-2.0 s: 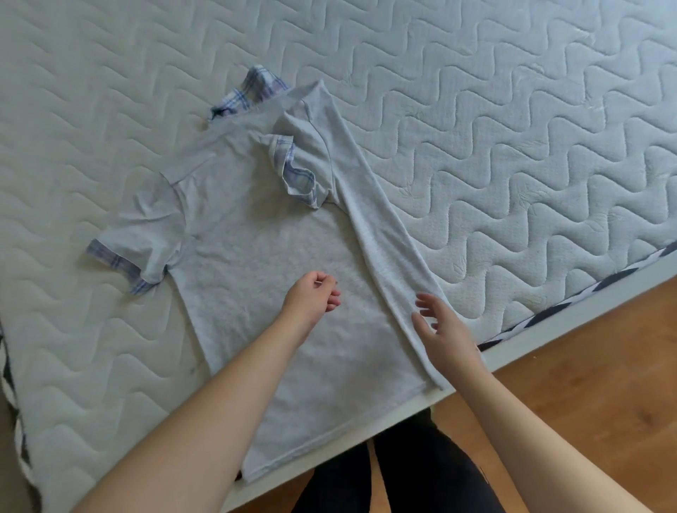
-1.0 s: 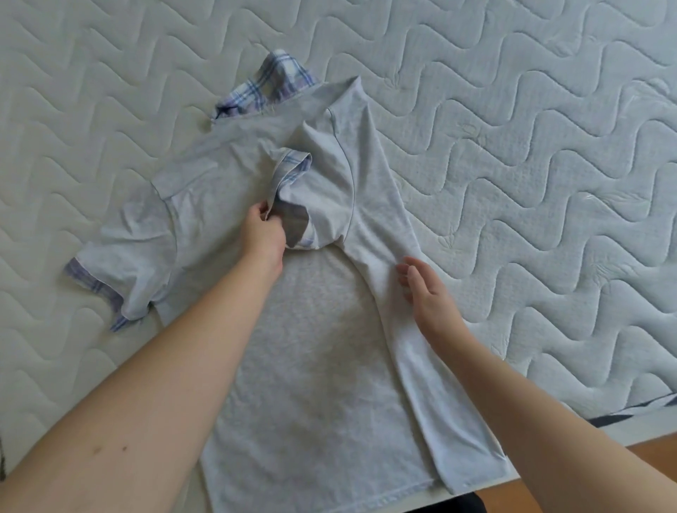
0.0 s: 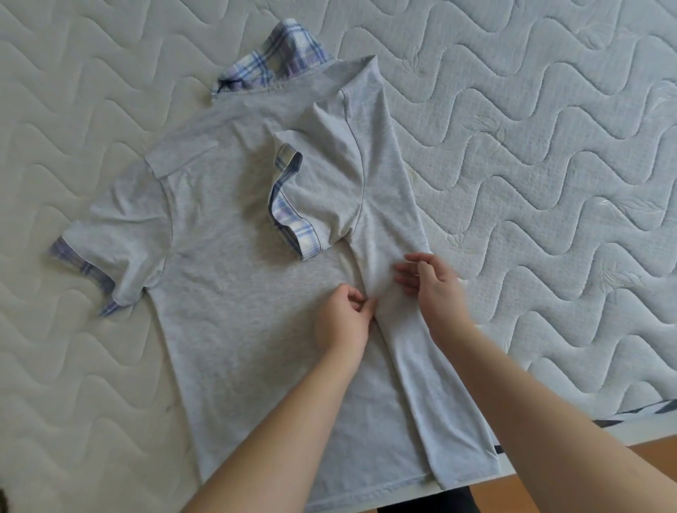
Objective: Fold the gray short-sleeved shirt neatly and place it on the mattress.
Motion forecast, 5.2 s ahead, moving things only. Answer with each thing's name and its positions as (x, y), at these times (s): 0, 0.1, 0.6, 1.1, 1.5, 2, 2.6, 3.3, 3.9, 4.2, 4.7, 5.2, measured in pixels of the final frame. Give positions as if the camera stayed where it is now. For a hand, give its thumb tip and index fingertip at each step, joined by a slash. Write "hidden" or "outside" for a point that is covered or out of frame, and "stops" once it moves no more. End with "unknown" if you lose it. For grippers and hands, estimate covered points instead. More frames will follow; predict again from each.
gray short-sleeved shirt with plaid trim: (296, 275) (293, 275) (303, 270) (301, 274) (303, 274) (304, 276) (297, 274) (279, 278) (289, 281) (280, 285) (279, 286) (300, 288)
left hand: (373, 295)/(362, 301) (347, 277)/(340, 287) (356, 119)/(343, 96) (385, 94)/(359, 89) (389, 80)/(375, 54) (376, 69)/(367, 44) (297, 173)/(270, 140) (355, 205)/(359, 183) (384, 245)/(388, 219) (348, 243)/(355, 221) (343, 301)/(339, 262) (194, 303)/(182, 284)
right hand: (423, 268)/(404, 260) (413, 258)/(397, 246) (386, 181)/(383, 164) (400, 195)/(417, 180) (412, 187)/(412, 191) (403, 196)/(417, 187) (405, 197)/(416, 187) (375, 101)/(360, 98) (373, 85)/(367, 79) (387, 157)/(375, 139) (381, 269)/(374, 236) (327, 298)/(319, 255)

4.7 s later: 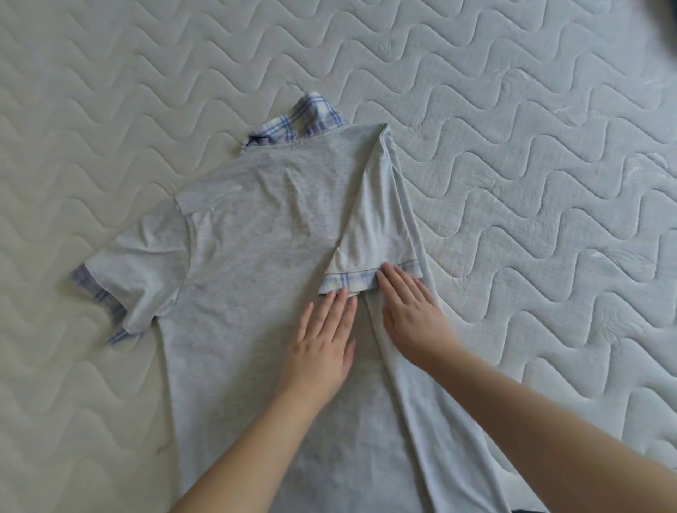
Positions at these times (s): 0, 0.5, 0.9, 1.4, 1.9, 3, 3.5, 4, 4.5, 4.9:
gray short-sleeved shirt with plaid trim: (286, 323) (306, 326) (306, 326) (297, 334) (311, 322) (336, 319) (336, 329) (339, 332) (343, 327) (355, 317)
left hand: (351, 337)/(348, 297) (205, 331)/(195, 312) (104, 304)/(88, 314) (97, 261)/(96, 258) (202, 255)/(202, 238) (208, 182)/(216, 177) (215, 176)/(214, 171) (223, 170)/(214, 171) (209, 201)/(206, 207) (240, 245)/(237, 254)
right hand: (389, 306)/(382, 275) (336, 331)/(331, 288) (230, 317)/(238, 279) (202, 265)/(213, 246) (246, 198)/(213, 222) (288, 219)/(284, 219) (307, 241)/(312, 243) (309, 242)/(316, 244) (302, 255)/(315, 252) (315, 242)/(328, 239)

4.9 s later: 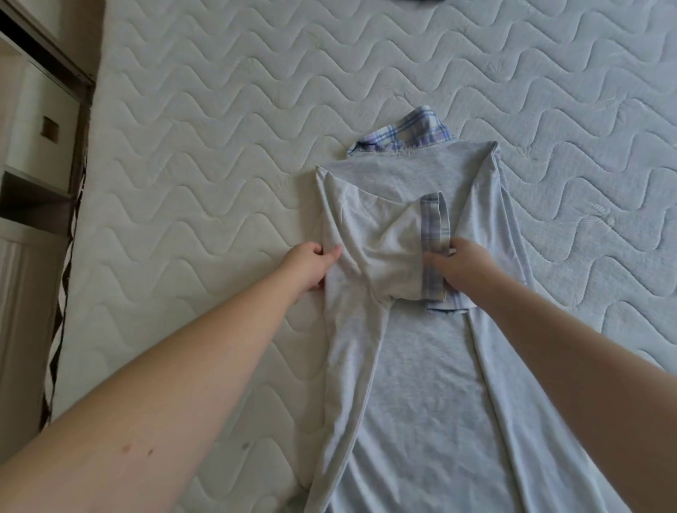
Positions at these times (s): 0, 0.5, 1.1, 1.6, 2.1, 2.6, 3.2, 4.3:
gray short-sleeved shirt with plaid trim: (428, 333) (427, 334) (425, 319) (425, 286) (421, 344) (429, 354) (443, 368) (447, 381)
left hand: (340, 247)/(330, 256) (325, 218)/(324, 212) (351, 194)/(348, 179) (353, 217)/(354, 203) (316, 327)/(314, 333) (321, 490)/(329, 498) outside outside
right hand: (425, 252)/(434, 251) (427, 252)/(441, 239) (448, 228)/(449, 230) (405, 300)/(405, 309) (330, 402)/(340, 397) (343, 464)/(346, 458) outside/(406, 505) outside

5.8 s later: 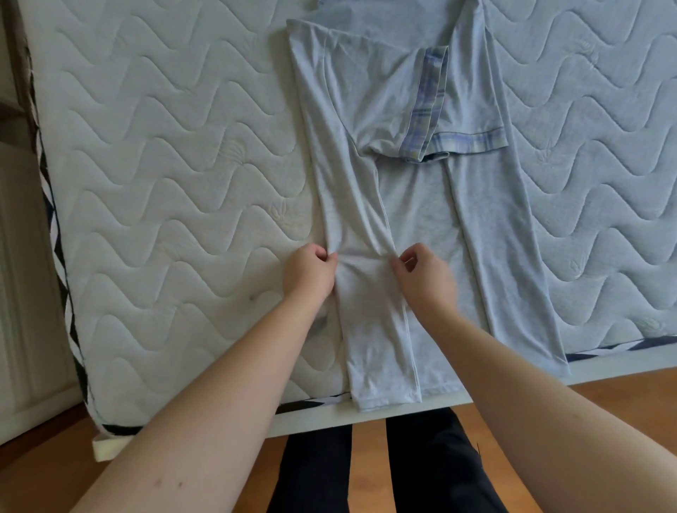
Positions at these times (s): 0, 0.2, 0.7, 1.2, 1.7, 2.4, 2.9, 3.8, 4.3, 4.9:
gray short-sleeved shirt with plaid trim: (418, 180) (420, 180) (415, 180) (411, 159) (407, 169) (411, 170) (410, 167) (415, 180) (405, 172) (409, 168)
left hand: (334, 252)/(329, 258) (350, 254)/(335, 265) (329, 217)/(319, 217) (318, 129)/(310, 137) (354, 92)/(364, 19) (359, 40)/(345, 31) (297, 45)/(288, 38) (313, 39)/(303, 32) (392, 64)/(395, 39) (336, 123)/(356, 107)
right hand: (395, 254)/(402, 262) (381, 280)/(398, 286) (389, 217)/(395, 214) (378, 169)/(381, 183) (424, 96)/(445, 101) (417, 112)/(436, 121) (425, 102)/(439, 115) (377, 170)/(392, 188) (403, 122)/(437, 104) (425, 124)/(411, 111)

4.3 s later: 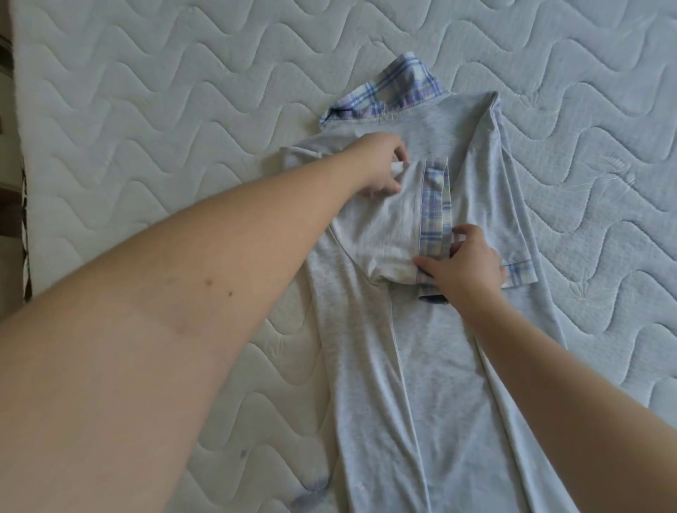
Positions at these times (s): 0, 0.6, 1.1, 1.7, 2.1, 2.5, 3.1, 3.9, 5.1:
gray short-sleeved shirt with plaid trim: (418, 307) (423, 314) (426, 320) (407, 326) (395, 315) (413, 323) (426, 323) (437, 314) (459, 372)
left hand: (400, 190)/(403, 161) (339, 260)/(361, 246) (338, 260)/(314, 238) (305, 176)/(281, 169) (314, 166)/(299, 155) (329, 187)/(338, 161) (373, 263)/(366, 225) (425, 468)/(397, 425) outside
right hand: (415, 254)/(452, 231) (440, 261)/(423, 245) (437, 271)/(416, 248) (385, 259)/(380, 228) (376, 270)/(382, 239) (376, 247)/(377, 213) (426, 311)/(442, 270) (493, 438)/(505, 392) outside

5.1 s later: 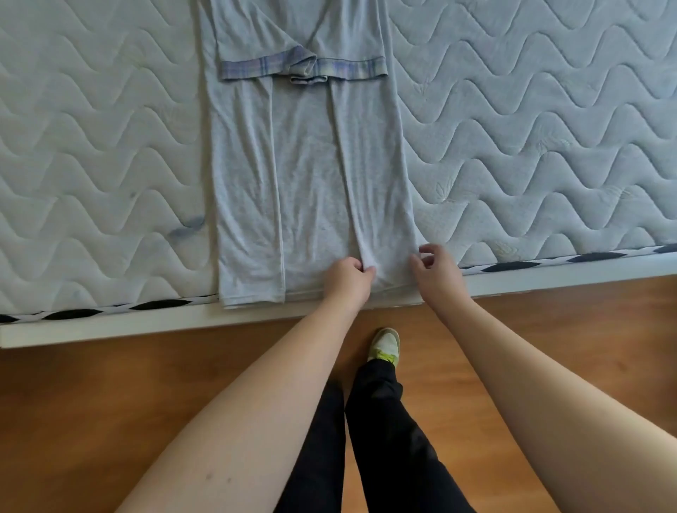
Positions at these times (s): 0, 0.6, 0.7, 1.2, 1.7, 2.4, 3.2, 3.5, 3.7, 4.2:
gray short-sleeved shirt with plaid trim: (305, 111) (308, 108) (308, 106) (309, 110) (308, 112) (300, 116) (288, 115) (284, 113) (283, 152) (277, 236)
left hand: (373, 264)/(367, 271) (360, 279)/(358, 288) (363, 270)/(358, 277) (351, 241)/(351, 258) (353, 262)/(340, 282) (237, 282)/(232, 289) (226, 295)/(227, 287) (221, 306)/(247, 280) (227, 332)/(236, 322) (212, 435)/(225, 418)
right hand: (411, 257)/(412, 259) (398, 270)/(411, 294) (399, 271)/(412, 296) (408, 272)/(417, 293) (407, 275)/(422, 291) (415, 289)/(393, 269) (403, 281)/(397, 270) (413, 285)/(387, 266) (420, 308)/(405, 303) (410, 397)/(402, 377)

